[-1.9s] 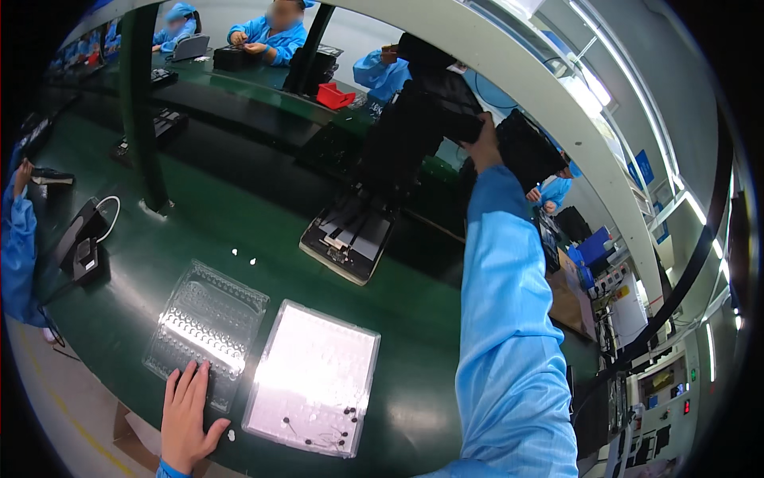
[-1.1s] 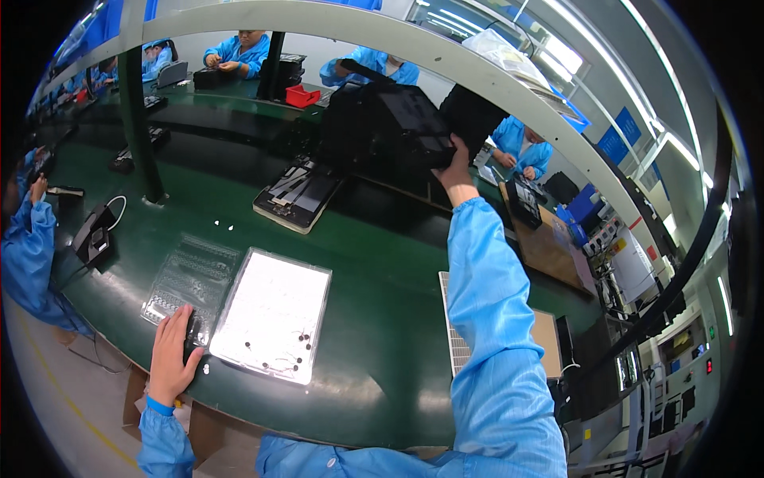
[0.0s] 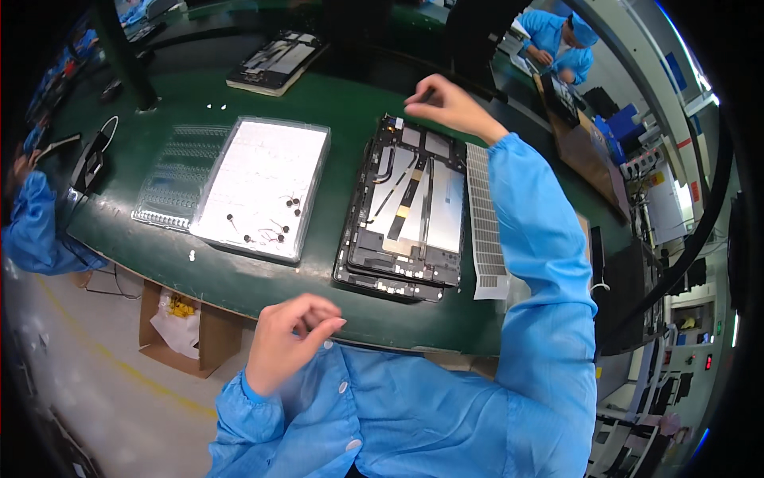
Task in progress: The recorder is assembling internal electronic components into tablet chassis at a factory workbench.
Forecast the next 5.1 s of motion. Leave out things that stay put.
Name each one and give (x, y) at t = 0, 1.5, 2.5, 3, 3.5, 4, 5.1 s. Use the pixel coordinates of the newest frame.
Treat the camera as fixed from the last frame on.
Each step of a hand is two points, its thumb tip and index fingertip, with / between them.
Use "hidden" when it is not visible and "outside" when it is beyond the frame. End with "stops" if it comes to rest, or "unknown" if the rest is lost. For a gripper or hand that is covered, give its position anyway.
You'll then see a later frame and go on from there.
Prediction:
black tweezers: hidden (536, 229) (505, 252) (531, 222) (442, 123) (456, 122) (536, 226)
small gray adhesive strip: hidden hidden (479, 271) (502, 224) (405, 135) hidden hidden
left hand: (343, 338)/(338, 299) (464, 318)/(467, 296) (461, 303)/(474, 284) (401, 163)/(426, 145) (383, 158)/(392, 121) (382, 157)/(401, 143) (467, 268)/(466, 264)
right hand: (413, 117)/(417, 104) (523, 221)/(517, 212) (498, 255)/(487, 255) (531, 214)/(511, 212) (434, 113)/(430, 125) (445, 116)/(440, 119) (530, 218)/(521, 222)

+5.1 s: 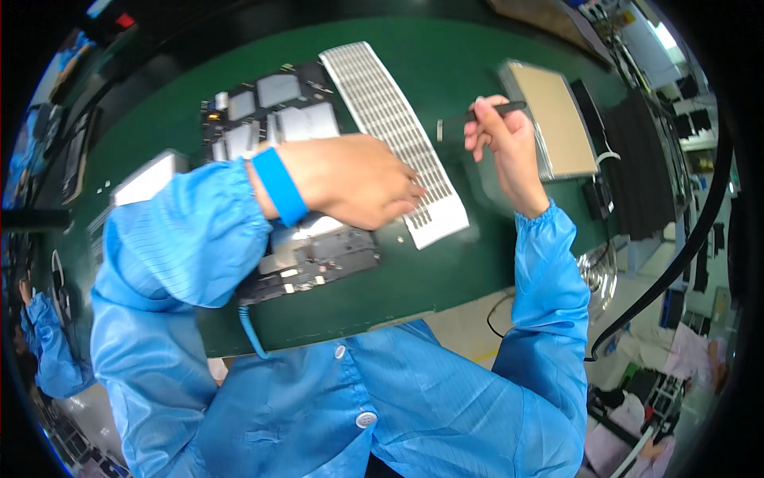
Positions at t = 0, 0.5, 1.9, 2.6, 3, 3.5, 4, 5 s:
black tweezers: (489, 111) (344, 48) (145, 231) (151, 277) (158, 285) (163, 298) (121, 232) (115, 151)
small black coin motor with wires: hidden hidden (155, 280) (155, 280) (149, 276) (141, 271) (134, 265) (122, 201)
small gray adhesive strip: (439, 130) (301, 79) hidden hidden hidden hidden hidden hidden
left hand: (407, 207)/(412, 197) (263, 97)/(273, 74) (124, 272)/(118, 255) (118, 293)/(120, 280) (120, 293)/(120, 282) (119, 290)/(120, 282) (146, 271)/(133, 275) (134, 223)/(120, 214)
right hand: (474, 104)/(466, 112) (329, 36)/(334, 53) (161, 237)/(144, 244) (167, 278)/(155, 288) (175, 281)/(164, 291) (176, 287)/(168, 297) (125, 264)/(120, 244) (114, 189)/(112, 164)

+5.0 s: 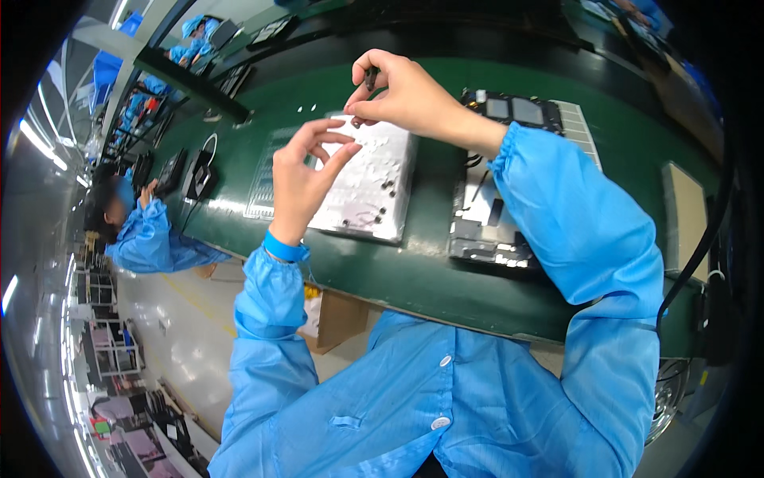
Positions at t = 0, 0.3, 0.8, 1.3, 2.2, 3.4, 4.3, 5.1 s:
black tablet chassis with silver panel: (501, 185) (501, 185) (501, 185) (501, 185) (501, 185) (486, 154) (467, 152) (479, 96)
black tweezers: (371, 79) (487, 25) (584, 89) (583, 104) (558, 118) (583, 90) (557, 93) (553, 58)
small black coin motor with wires: (357, 121) (439, 56) (545, 95) (536, 133) (534, 133) hidden hidden hidden
left hand: (355, 145)/(342, 131) (435, 68)/(427, 59) (540, 94)/(537, 85) (532, 135)/(529, 127) (534, 130)/(524, 123) (439, 176)/(416, 132) (439, 190)/(403, 136) (423, 164)/(411, 133)
right hand: (355, 107)/(361, 87) (454, 53)/(461, 27) (558, 88)/(561, 78) (558, 104)/(571, 93) (536, 128)/(545, 109) (545, 82)/(565, 77) (511, 87)/(544, 85) (522, 63)/(541, 65)

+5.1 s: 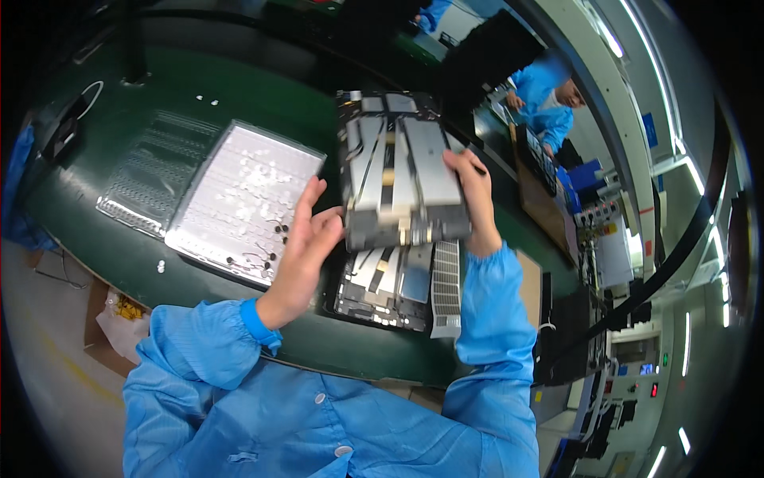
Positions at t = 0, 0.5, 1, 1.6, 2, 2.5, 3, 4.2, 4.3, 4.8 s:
black tablet chassis with silver panel: (398, 170) (369, 107) stops
black tweezers: (470, 161) (449, 120) (485, 282) (462, 309) (481, 274) (418, 170) (415, 174) (483, 273) (476, 242) (440, 192)
small gray adhesive strip: hidden hidden hidden (437, 321) (456, 276) (387, 179) hidden hidden hidden hidden
small gray adhesive strip: hidden hidden hidden hidden hidden hidden hidden (455, 268) (446, 236) (410, 193)
left hand: (337, 222)/(320, 180) (382, 316)/(401, 303) (424, 343)/(432, 327) (417, 346)/(426, 330) (431, 334)/(441, 315) (366, 185)/(374, 181) (372, 195)/(380, 190) (425, 313)/(429, 308) (430, 305)/(430, 300) (398, 190)/(401, 187)
right hand: (443, 154)/(456, 162) (435, 113)/(434, 114) (488, 271)/(469, 270) (451, 312)/(451, 308) (478, 271)/(468, 267) (414, 162)/(406, 169) (409, 167)/(403, 173) (484, 263)/(471, 266) (478, 234)/(465, 237) (441, 183)/(430, 194)

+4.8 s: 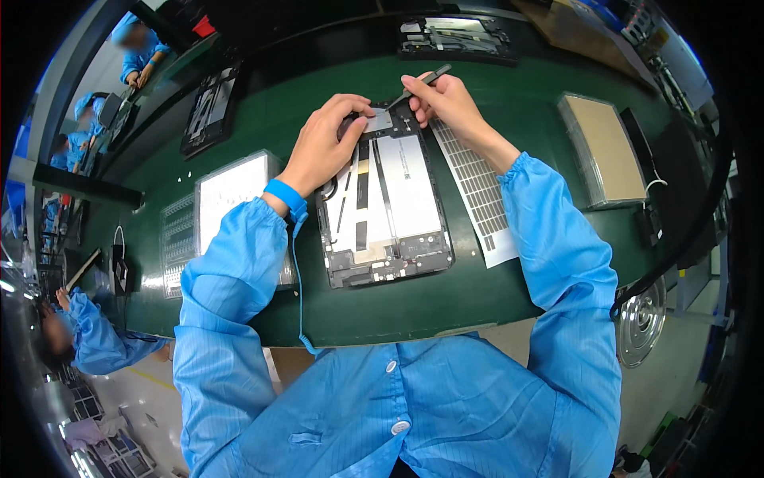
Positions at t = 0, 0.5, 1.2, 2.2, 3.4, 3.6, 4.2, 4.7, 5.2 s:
black tweezers: (418, 87) (437, 69) (244, 215) (243, 200) (242, 141) (280, 86) (440, 65) (432, 83) (429, 99)
small black coin motor with wires: hidden hidden hidden (230, 238) (228, 184) (256, 139) (401, 67) (390, 119) (407, 120)
left hand: (364, 120)/(369, 114) (381, 130)/(389, 120) (198, 247)/(196, 232) (229, 247)/(222, 243) (226, 243)/(221, 242) (229, 217)/(222, 207) (392, 73)/(394, 63) (383, 113)/(380, 109) (398, 137)/(391, 134)
right hand: (407, 78)/(412, 96) (421, 66)/(420, 67) (263, 240)/(244, 241) (234, 232)/(237, 212) (227, 175)/(236, 155) (255, 123)/(268, 100) (416, 71)/(427, 72) (398, 112)/(421, 86) (408, 118)/(418, 104)

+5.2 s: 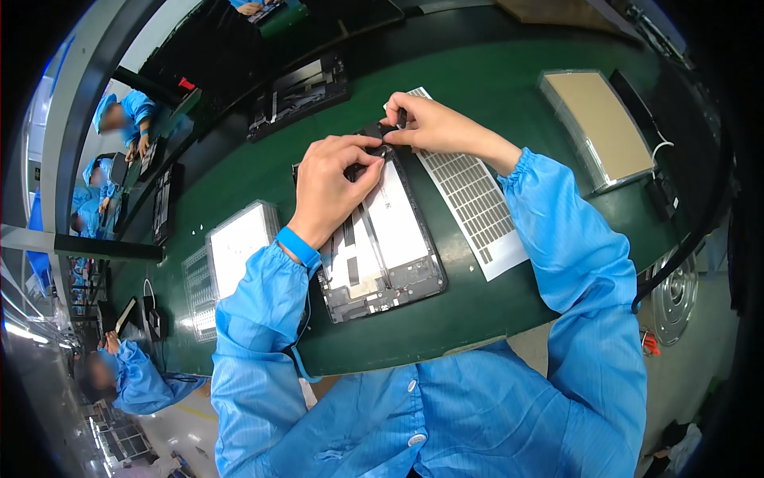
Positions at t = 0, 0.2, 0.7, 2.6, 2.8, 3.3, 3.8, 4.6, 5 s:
black tablet chassis with silver panel: (372, 227) (372, 227) (372, 227) (314, 92) (313, 103) stops
black tweezers: (402, 117) (401, 122) (398, 131) (394, 40) (422, 34) (530, 142) (522, 206) (524, 178) (381, 122)
small gray adhesive strip: hidden hidden hidden hidden hidden hidden (492, 249) (497, 202) (352, 160)
left hand: (375, 164)/(369, 163) (375, 164)/(368, 163) (371, 166)/(364, 163) (400, 309)/(353, 263) (397, 317)/(360, 267) (472, 305)/(496, 275) (475, 299)/(502, 264) (457, 318)/(488, 269) (315, 198)/(317, 181)
right hand: (385, 141)/(393, 124) (382, 146)/(391, 128) (379, 158)/(387, 135) (374, 51)/(382, 49) (406, 36)/(411, 36) (527, 126)/(499, 142) (504, 217)/(505, 214) (517, 171)/(511, 178) (370, 118)/(373, 129)

